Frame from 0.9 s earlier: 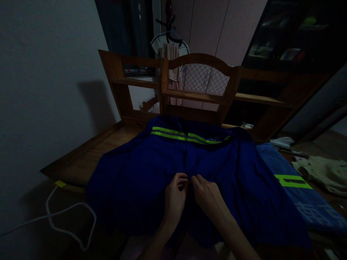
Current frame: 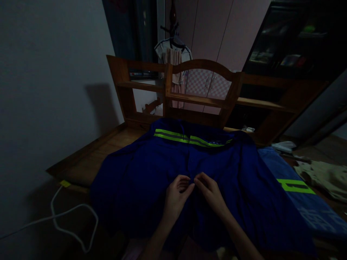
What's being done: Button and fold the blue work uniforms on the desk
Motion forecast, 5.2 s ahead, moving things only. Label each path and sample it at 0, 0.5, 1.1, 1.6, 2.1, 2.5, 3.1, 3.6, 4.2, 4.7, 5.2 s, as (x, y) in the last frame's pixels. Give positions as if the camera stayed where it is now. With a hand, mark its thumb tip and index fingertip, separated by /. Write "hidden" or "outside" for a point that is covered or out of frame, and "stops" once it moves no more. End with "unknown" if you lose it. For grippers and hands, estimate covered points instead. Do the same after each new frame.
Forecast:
dark blue work jacket with reflective stripes: (191, 178) (192, 179) (191, 178) (190, 177) (194, 179) (198, 167) (192, 170) (193, 173) stops
left hand: (193, 184)/(190, 180) (194, 187)/(195, 182) (164, 173)/(158, 165) (138, 180)/(130, 176) (132, 151)/(128, 149) (151, 137)/(144, 132) (181, 205)/(184, 186) (187, 224)/(189, 209) (189, 185)/(192, 182) stops
right hand: (197, 179)/(195, 183) (198, 181)/(197, 186) (242, 174)/(243, 167) (226, 192)/(233, 186) (241, 169)/(244, 177) (233, 149)/(235, 147) (218, 172)/(215, 162) (198, 216)/(188, 205) (204, 186)/(198, 184) (202, 190)/(195, 185) (200, 186)/(195, 184)

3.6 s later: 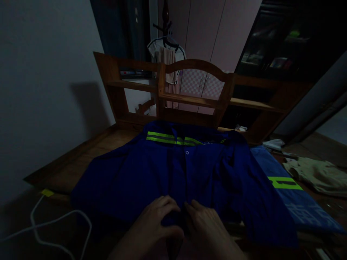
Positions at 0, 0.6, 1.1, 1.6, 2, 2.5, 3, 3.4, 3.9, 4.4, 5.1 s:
left hand: (181, 230)/(183, 214) (184, 188)/(186, 184) (183, 186)/(184, 183) (182, 185)/(186, 182) (181, 186)/(185, 182) (181, 186)/(184, 184) (183, 180)/(183, 182) (186, 181)/(184, 184) (184, 181)/(183, 182) (184, 179)/(182, 179) (186, 185)/(182, 178)
right hand: (192, 219)/(182, 208) (198, 188)/(193, 187) (196, 192)/(190, 188) (193, 189)/(189, 186) (192, 187)/(188, 187) (189, 186)/(188, 185) (187, 187)/(188, 186) (187, 186)/(189, 186) (189, 187)/(188, 185) (189, 187)/(188, 184) (190, 183)/(190, 185)

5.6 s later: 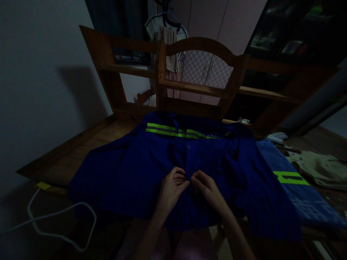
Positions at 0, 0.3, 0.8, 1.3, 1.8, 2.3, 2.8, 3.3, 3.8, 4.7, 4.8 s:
left hand: (190, 182)/(185, 175) (190, 180)/(187, 178) (183, 177)/(183, 176) (185, 209)/(189, 204) (183, 213)/(190, 208) (183, 225)/(192, 222) (188, 200)/(192, 200) (182, 204)/(189, 197) (183, 204)/(190, 200) (187, 203)/(187, 201) (187, 203)/(187, 200)
right hand: (194, 177)/(193, 182) (195, 176)/(193, 182) (195, 216)/(191, 204) (203, 222)/(197, 216) (220, 204)/(219, 204) (211, 212)/(208, 214) (206, 211)/(200, 206) (200, 210)/(193, 204) (197, 205)/(195, 205) (197, 210)/(193, 212) (197, 211)/(193, 212)

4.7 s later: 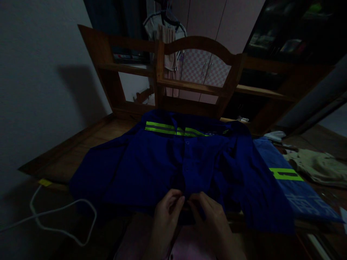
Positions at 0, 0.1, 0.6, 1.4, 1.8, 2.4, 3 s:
left hand: (184, 197)/(185, 196) (184, 197)/(184, 194) (186, 204)/(188, 198) (185, 206)/(190, 199) stops

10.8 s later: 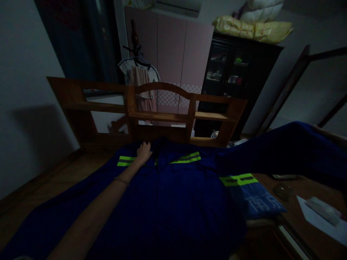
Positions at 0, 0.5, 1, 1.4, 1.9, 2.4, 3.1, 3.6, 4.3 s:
dark blue work jacket with reflective stripes: (162, 201) (160, 201) (159, 198) (161, 196) stops
left hand: (155, 151)/(151, 144) (153, 148)/(151, 146) (147, 154)/(146, 153) (143, 154)/(143, 153) (141, 156)/(145, 153) (144, 154)/(146, 153) (142, 157)/(140, 159) (141, 164)/(139, 160) (144, 158)/(144, 152)

